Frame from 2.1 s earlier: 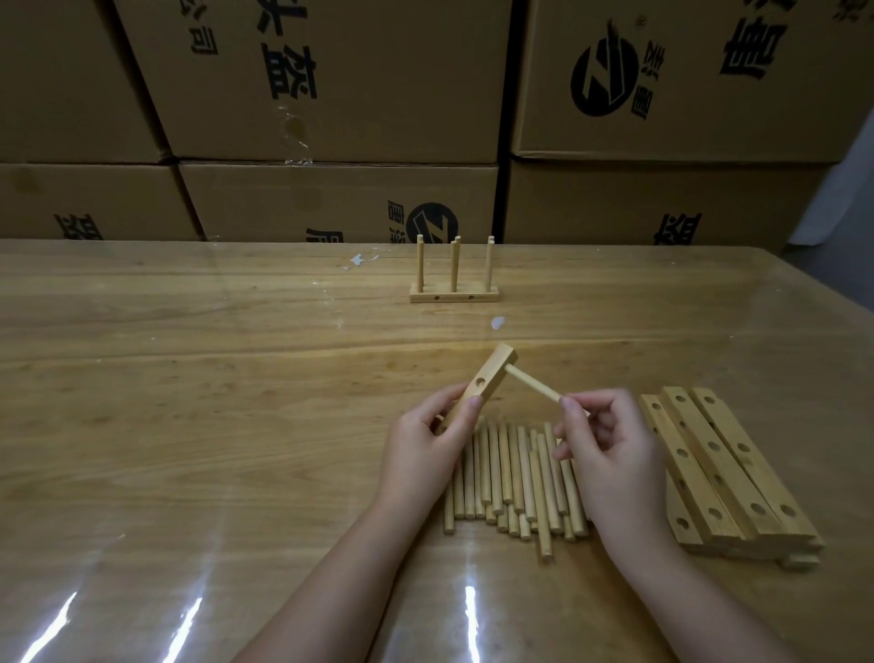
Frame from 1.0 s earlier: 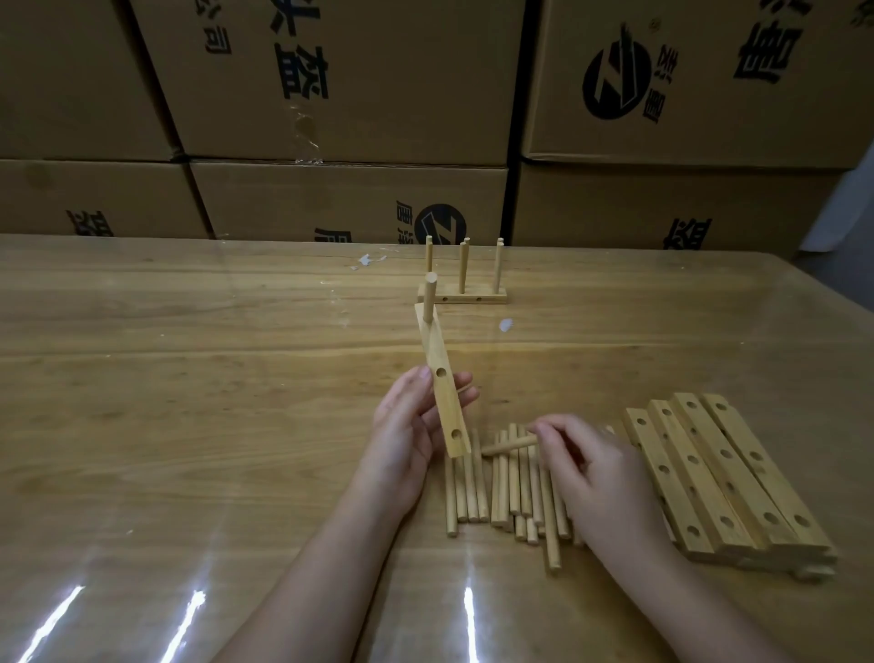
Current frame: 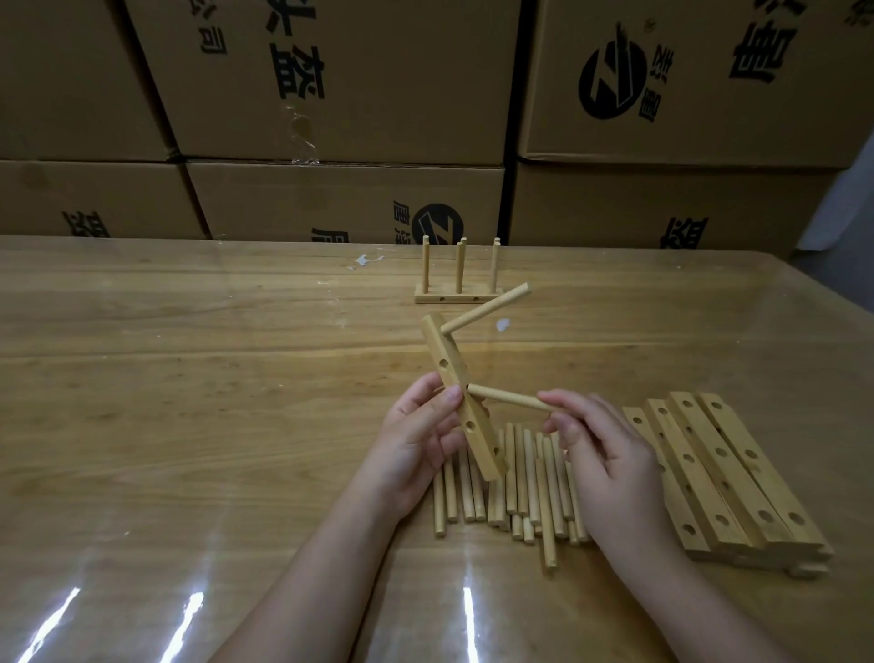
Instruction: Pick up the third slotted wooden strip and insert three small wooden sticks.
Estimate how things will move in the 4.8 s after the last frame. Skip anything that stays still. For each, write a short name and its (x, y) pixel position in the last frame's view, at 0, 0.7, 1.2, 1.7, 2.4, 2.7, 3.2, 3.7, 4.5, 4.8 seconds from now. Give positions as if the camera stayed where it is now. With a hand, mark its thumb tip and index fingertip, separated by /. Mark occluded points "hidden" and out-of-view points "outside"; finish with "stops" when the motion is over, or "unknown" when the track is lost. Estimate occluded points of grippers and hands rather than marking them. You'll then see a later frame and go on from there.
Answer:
wooden strip with holes: (463, 396) (479, 410) (479, 409) (477, 411) (470, 411) (473, 412) (477, 413) (473, 411) (434, 395) (430, 394)
small wooden stick: (485, 309) (534, 337) (539, 340) (540, 345) (553, 377) (555, 379) (561, 384) (558, 378) (490, 325) (480, 320)
small wooden stick: (519, 399) (537, 406) (539, 408) (538, 411) (525, 431) (524, 433) (527, 437) (523, 433) (485, 375) (475, 369)
left hand: (467, 399)/(474, 378) (485, 413)/(484, 384) (489, 415)/(487, 386) (484, 416)/(491, 387) (477, 401)/(493, 389) (483, 405)/(498, 389) (485, 408)/(500, 390) (479, 403)/(495, 389) (438, 375)/(454, 379) (431, 373)/(449, 382)
right hand: (560, 416)/(536, 393) (591, 424)/(558, 393) (581, 413)/(554, 393) (572, 414)/(552, 400) (527, 438)/(520, 430) (527, 443)/(515, 429) (529, 443)/(507, 444) (523, 440)/(502, 427) (483, 493)/(490, 442) (449, 565)/(431, 469)

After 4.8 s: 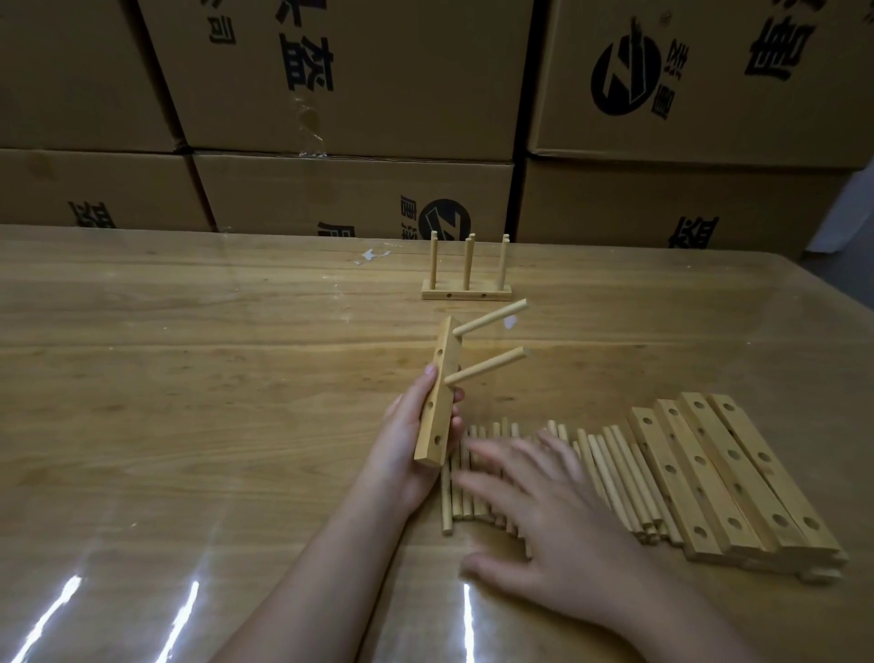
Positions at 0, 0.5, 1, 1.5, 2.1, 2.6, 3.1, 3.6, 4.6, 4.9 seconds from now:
wooden strip with holes: (438, 391) (434, 391) (426, 388) (426, 386) (437, 389) (436, 391) (438, 391) (442, 391) (490, 421) (478, 414)
small wooden stick: (490, 317) (481, 313) (456, 307) (474, 315) (503, 337) (499, 338) (501, 340) (507, 335) (567, 384) (558, 369)
small wooden stick: (485, 366) (474, 360) (455, 353) (471, 368) (496, 392) (493, 392) (495, 393) (499, 390) (549, 445) (535, 425)
small wooden stick: (447, 492) (447, 492) (497, 429) (473, 447) (482, 451) (483, 454) (484, 455) (489, 453) (524, 509) (513, 490)
left hand: (440, 369)/(457, 379) (435, 367)/(449, 371) (424, 367)/(448, 367) (427, 366)/(443, 371) (440, 370)/(451, 373) (439, 368)/(448, 374) (438, 368)/(449, 376) (444, 369)/(460, 375) (495, 403)/(511, 383) (484, 396)/(500, 380)
right hand: (458, 563)/(440, 466) (457, 536)/(442, 527) (517, 456)/(526, 451) (510, 456)/(491, 435) (513, 454)/(493, 437) (512, 458)/(490, 442) (513, 457)/(492, 444) (521, 444)/(508, 412) (605, 405)/(593, 399) (628, 397)/(613, 362)

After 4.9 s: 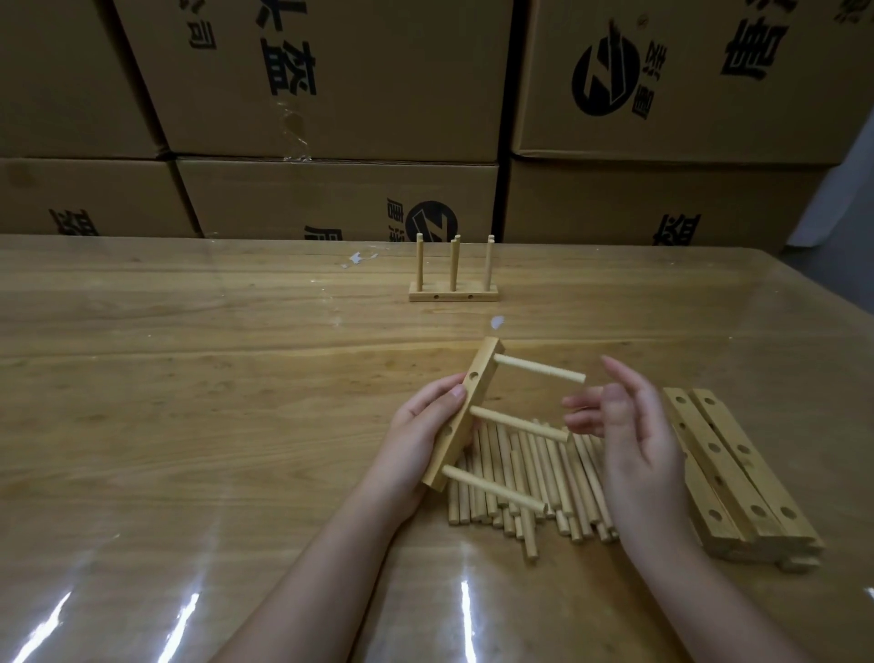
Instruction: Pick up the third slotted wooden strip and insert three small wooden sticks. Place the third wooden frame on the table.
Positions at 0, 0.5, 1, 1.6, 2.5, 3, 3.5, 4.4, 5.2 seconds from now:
wooden strip with holes: (463, 414) (425, 391) (469, 390) (484, 408) (501, 401) (452, 353) (450, 304) stops
small wooden stick: (541, 368) (416, 303) (432, 309) (421, 338) (437, 346) (409, 315) (415, 276) stops
small wooden stick: (519, 424) (413, 352) (482, 332) (481, 348) (499, 344) (453, 315) (451, 273) stops
small wooden stick: (494, 489) (408, 412) (540, 361) (545, 354) (562, 345) (496, 315) (487, 271) stops
left hand: (468, 396)/(484, 380) (425, 374)/(443, 375) (457, 387)/(470, 375) (419, 368)/(436, 364) (436, 400)/(436, 372) (409, 354)/(400, 340) (417, 303)/(407, 293) (425, 336)/(422, 321) (526, 489)/(515, 423)
right hand: (607, 395)/(593, 360) (530, 435)/(512, 408) (521, 439)/(515, 409) (556, 418)/(539, 393) (574, 401)/(567, 373) (549, 422)/(532, 380) (527, 416)/(516, 407) (527, 422)/(514, 399) (563, 424)/(551, 405)

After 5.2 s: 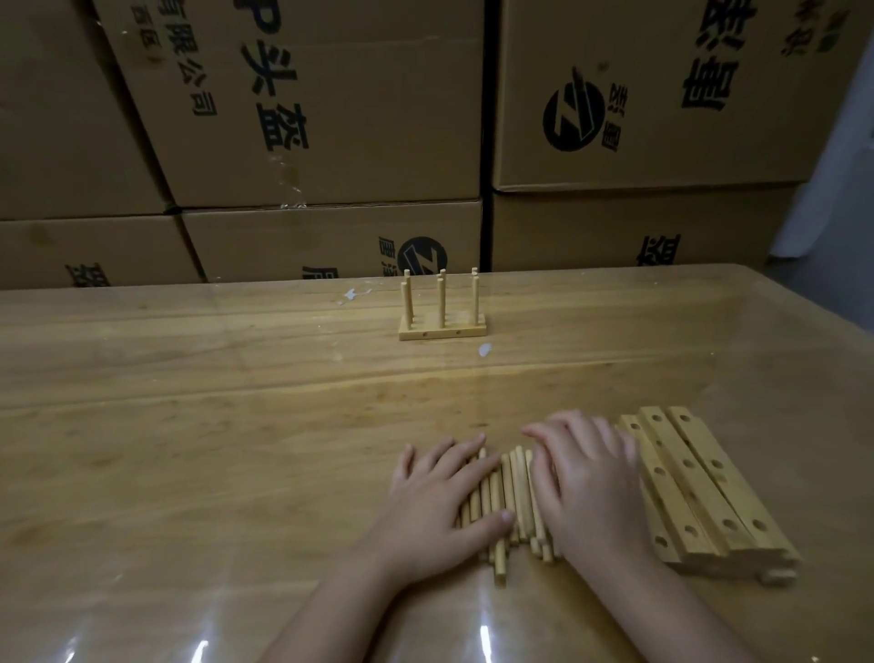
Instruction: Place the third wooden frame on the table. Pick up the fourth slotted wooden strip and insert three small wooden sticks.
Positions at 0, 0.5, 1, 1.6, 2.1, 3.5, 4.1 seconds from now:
wooden strip with holes: (695, 476) (695, 476) (670, 465) (548, 489) (452, 470) (416, 434) (425, 442)
left hand: (507, 514)/(500, 448) (510, 510)/(496, 445) (507, 501)/(497, 441) (476, 464)/(493, 462) (468, 454)/(482, 463) (424, 427)/(439, 401) (434, 434)/(449, 405)
right hand: (540, 447)/(528, 430) (651, 457)/(661, 404) (633, 450)/(632, 422) (561, 419)/(567, 419) (502, 458)/(498, 447) (532, 435)/(529, 417) (529, 439)/(524, 418)

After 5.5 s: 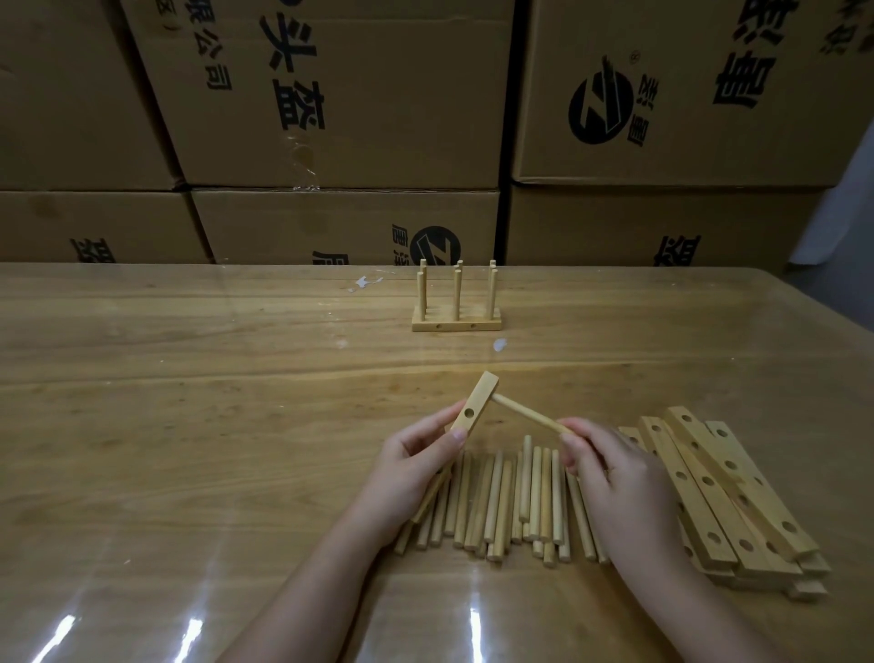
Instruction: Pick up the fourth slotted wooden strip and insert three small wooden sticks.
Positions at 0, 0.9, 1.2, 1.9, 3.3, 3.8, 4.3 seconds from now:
wooden strip with holes: (452, 446) (478, 460) (478, 463) (460, 449) (427, 426) (408, 421) (422, 426)
small wooden stick: (533, 416) (549, 443) (545, 442) (540, 425) (479, 357) (421, 333) (459, 345)
left hand: (467, 436)/(477, 399) (493, 454)/(508, 414) (496, 460)/(509, 414) (472, 432)/(489, 401) (427, 403)/(442, 382) (403, 392)/(438, 392) (420, 400)/(451, 405)
right hand: (568, 442)/(555, 419) (545, 447)/(535, 447) (545, 445)/(535, 474) (556, 442)/(550, 441) (558, 426)/(564, 393) (475, 569)/(468, 489) (530, 465)/(523, 473)

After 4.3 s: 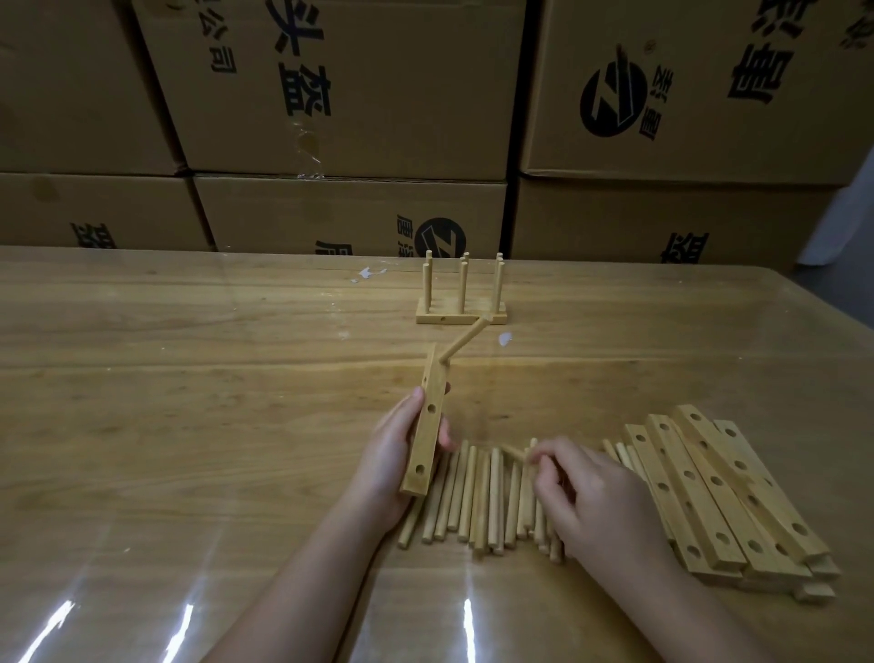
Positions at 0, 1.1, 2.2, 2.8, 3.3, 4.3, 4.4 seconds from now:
wooden strip with holes: (426, 420) (437, 442) (436, 449) (438, 449) (457, 460) (457, 459) (447, 453)
small wooden stick: (466, 338) (523, 396) (519, 408) (518, 402) (545, 423) (540, 419) (529, 407)
small wooden stick: (522, 457) (496, 446) (489, 466) (493, 462) (498, 473) (501, 470) (504, 466)
left hand: (425, 393)/(455, 399) (458, 416)/(467, 427) (459, 417)/(446, 433) (466, 411)/(447, 433) (473, 415)/(470, 443) (472, 414)/(480, 442) (457, 402)/(477, 423)
right hand: (537, 461)/(529, 469) (530, 457)/(514, 438) (506, 475)/(491, 463) (503, 468)/(490, 464) (491, 495)/(499, 483) (492, 466)/(486, 454) (508, 458)/(507, 425)

